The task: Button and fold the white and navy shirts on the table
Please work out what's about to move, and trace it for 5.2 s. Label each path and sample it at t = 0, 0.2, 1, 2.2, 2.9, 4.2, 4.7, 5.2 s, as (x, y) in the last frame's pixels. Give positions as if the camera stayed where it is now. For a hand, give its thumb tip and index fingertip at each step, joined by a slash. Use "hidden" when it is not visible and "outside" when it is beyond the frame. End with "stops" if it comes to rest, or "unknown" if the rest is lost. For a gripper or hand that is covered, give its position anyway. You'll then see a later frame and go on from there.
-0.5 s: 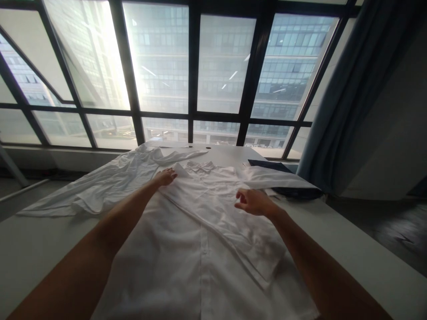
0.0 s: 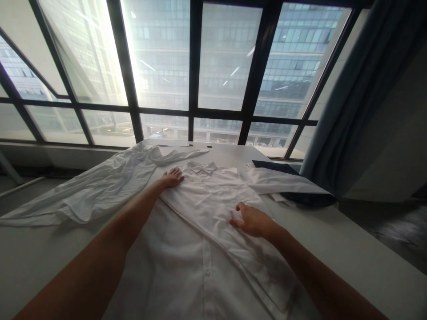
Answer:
white button-up shirt: (204, 231) (204, 234) (204, 232) (205, 234) (207, 224) (204, 225) (197, 250) (200, 234)
left hand: (183, 178)/(182, 173) (183, 177)/(181, 172) (185, 175)/(181, 171) (191, 193)/(188, 184) (192, 193)/(188, 184) (190, 191)/(188, 187) (168, 189)/(171, 200) (168, 228)/(162, 225)
right hand: (229, 224)/(234, 214) (248, 247)/(250, 236) (212, 236)/(207, 210) (219, 211)/(214, 202) (288, 178)/(287, 180) (245, 174)/(245, 169) (182, 232)/(179, 207) (225, 202)/(225, 197)

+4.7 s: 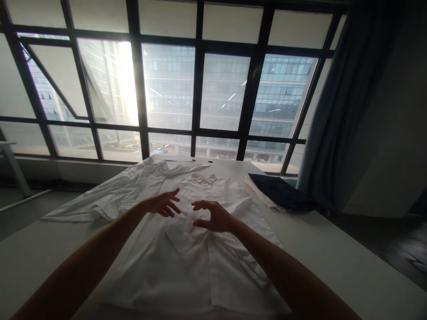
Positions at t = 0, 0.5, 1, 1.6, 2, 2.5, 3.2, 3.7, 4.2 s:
white button-up shirt: (206, 235) (206, 230) (207, 230) (208, 230) (209, 231) (209, 233) (203, 229) (205, 228) (208, 226)
left hand: (182, 191)/(182, 203) (181, 223)/(176, 221) (167, 234)/(168, 232) (191, 269)/(207, 240) (203, 223)/(208, 212) (205, 227)/(210, 214) (188, 188)/(186, 184) (189, 187)/(187, 183) (184, 196)/(181, 190)
right hand: (195, 221)/(191, 204) (226, 205)/(226, 202) (229, 209)/(229, 205) (222, 213)/(222, 204) (221, 203)/(224, 195) (227, 195)/(231, 190) (222, 186)/(227, 181) (220, 186)/(225, 181) (215, 199)/(221, 193)

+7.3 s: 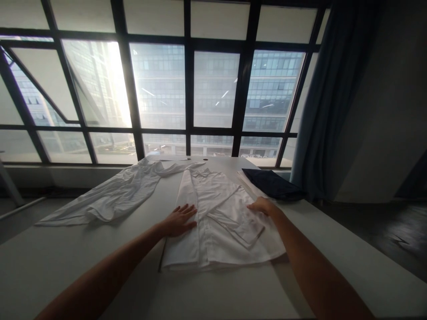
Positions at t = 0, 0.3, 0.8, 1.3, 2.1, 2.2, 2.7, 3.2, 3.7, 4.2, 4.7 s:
white button-up shirt: hidden (215, 214) (204, 215) (204, 215) (207, 213) (207, 213) (207, 215) (206, 213) (203, 196) stops
left hand: (196, 221)/(197, 209) (199, 224)/(201, 211) (199, 225)/(201, 211) (198, 254)/(195, 237) (196, 239)/(197, 241) (200, 236)/(200, 238) (201, 221)/(202, 212) (202, 229)/(204, 212) (203, 211)/(203, 199) (202, 207)/(198, 197) (207, 222)/(207, 208)

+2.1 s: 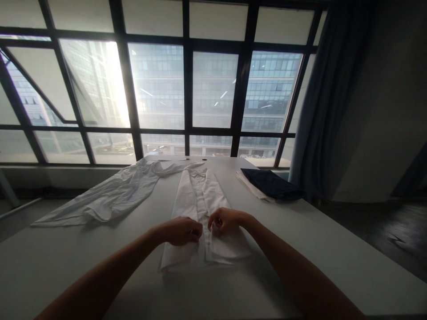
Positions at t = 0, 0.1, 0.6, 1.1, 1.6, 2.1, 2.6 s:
white button-up shirt: (206, 213) (206, 213) (206, 215) (205, 213) (202, 196) stops
left hand: (195, 239)/(196, 241) (199, 236)/(199, 238) (200, 221)/(201, 212) (201, 229)/(203, 212) (202, 211)/(202, 200) (201, 207)/(197, 197) (206, 222)/(206, 208)
right hand: (220, 236)/(210, 231) (219, 238)/(210, 230) (212, 213)/(211, 202) (209, 226)/(209, 209) (210, 209)/(211, 200) (212, 208)/(214, 199) (209, 214)/(209, 205)

